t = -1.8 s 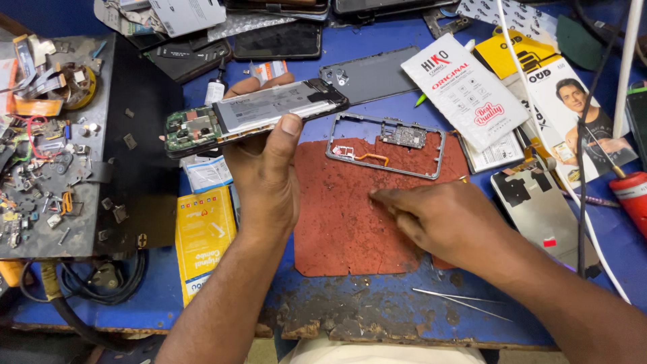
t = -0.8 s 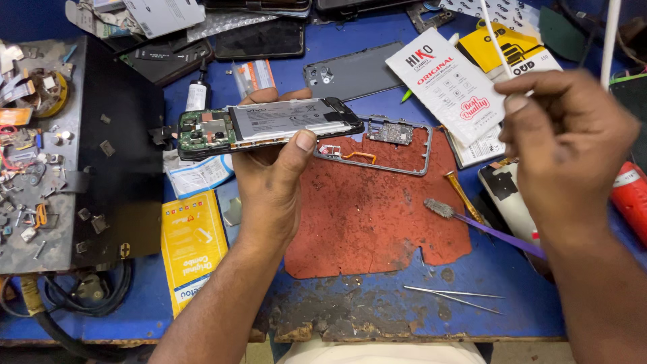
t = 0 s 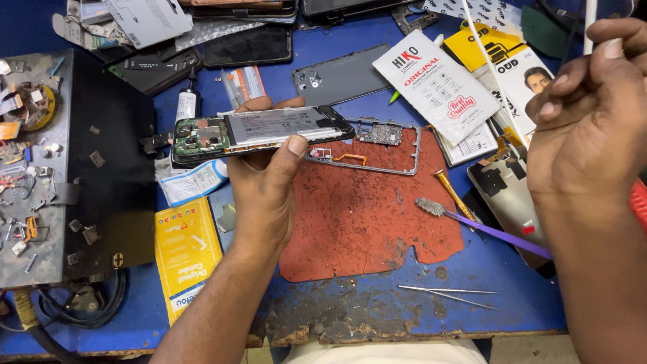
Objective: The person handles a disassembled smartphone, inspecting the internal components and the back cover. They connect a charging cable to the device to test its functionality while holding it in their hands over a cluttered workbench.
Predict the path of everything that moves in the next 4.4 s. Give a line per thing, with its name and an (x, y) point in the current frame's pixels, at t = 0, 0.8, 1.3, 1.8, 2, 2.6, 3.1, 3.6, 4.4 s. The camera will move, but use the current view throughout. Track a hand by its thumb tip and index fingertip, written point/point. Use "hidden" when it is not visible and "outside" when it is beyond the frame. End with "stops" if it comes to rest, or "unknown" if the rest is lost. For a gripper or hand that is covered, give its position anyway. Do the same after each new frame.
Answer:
opened smartphone with Meetou screen film: (263, 133) (264, 134) (264, 134) (266, 134) (263, 133) (265, 134) (265, 132) (268, 133) (280, 127)
left hand: (301, 143)/(264, 102) (300, 143)/(268, 103) (300, 141)/(268, 103) (299, 142)/(269, 103) (296, 142)/(267, 104) (299, 143)/(270, 106) (299, 141)/(270, 104) (300, 144)/(272, 108) (307, 138)/(279, 107)
right hand: (605, 55)/(598, 49) (578, 63)/(573, 63) (575, 65)/(568, 64) (449, 137)/(454, 93) (484, 113)/(486, 85) (453, 145)/(443, 129) (455, 143)/(451, 128) (451, 145)/(442, 120) (450, 142)/(439, 121)

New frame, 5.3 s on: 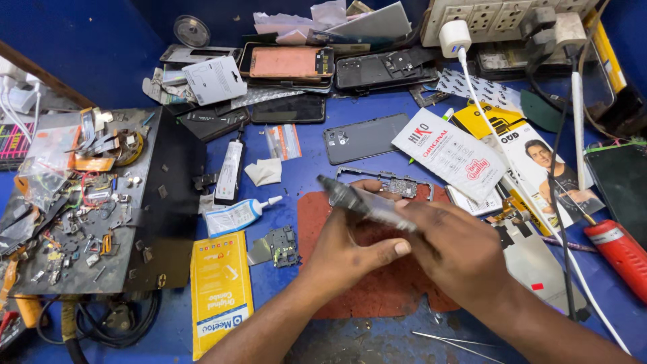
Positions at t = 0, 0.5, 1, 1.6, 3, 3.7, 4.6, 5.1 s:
opened smartphone with Meetou screen film: (369, 206) (382, 196) (363, 210) (341, 197) (359, 205) (353, 214) (352, 210) (346, 211)
black charging cable: (555, 197) (555, 197) (555, 197) (555, 197) (555, 197) (569, 268) (573, 270) outside
left hand: (405, 244)/(382, 187) (364, 209)/(385, 191) (320, 204)/(391, 188) (303, 197)/(369, 176) (327, 206)/(384, 182) (314, 212)/(386, 193) (312, 209)/(385, 189) (300, 199)/(377, 189)
right hand: (406, 231)/(404, 202) (404, 230)/(391, 211) (401, 242)/(392, 224) outside outside outside outside (427, 334)/(415, 317)

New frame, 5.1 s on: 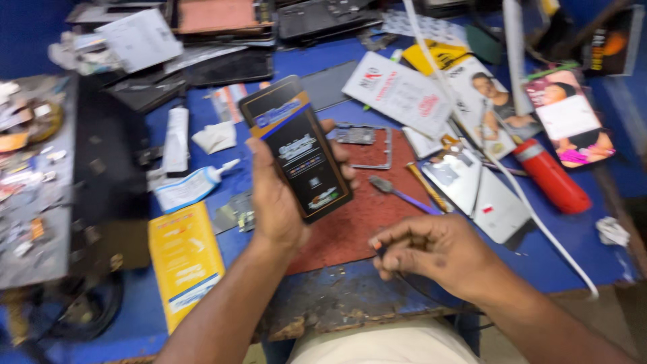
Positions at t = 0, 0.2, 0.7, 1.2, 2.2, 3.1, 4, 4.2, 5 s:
opened smartphone with Meetou screen film: (296, 149) (290, 153) (293, 151) (296, 151) (310, 147) (308, 147) (321, 154) (332, 159) (347, 146)
black charging cable: (445, 301) (410, 290) (394, 274) (391, 282) (403, 266) stops
left hand: (244, 140)/(325, 125) (237, 140)/(316, 124) (239, 139)/(318, 123) (245, 145)/(328, 126) (256, 137)/(342, 121) (257, 136)/(338, 120) (268, 138)/(344, 122) (281, 141)/(353, 122) (339, 162)/(342, 153)
right hand: (389, 257)/(377, 246) (354, 236)/(348, 229) (349, 222)/(343, 216) (349, 222)/(347, 222) (403, 122)/(404, 111) (387, 140)/(384, 130) (370, 186)/(353, 177) (366, 199)/(349, 182) (371, 184)/(358, 165)

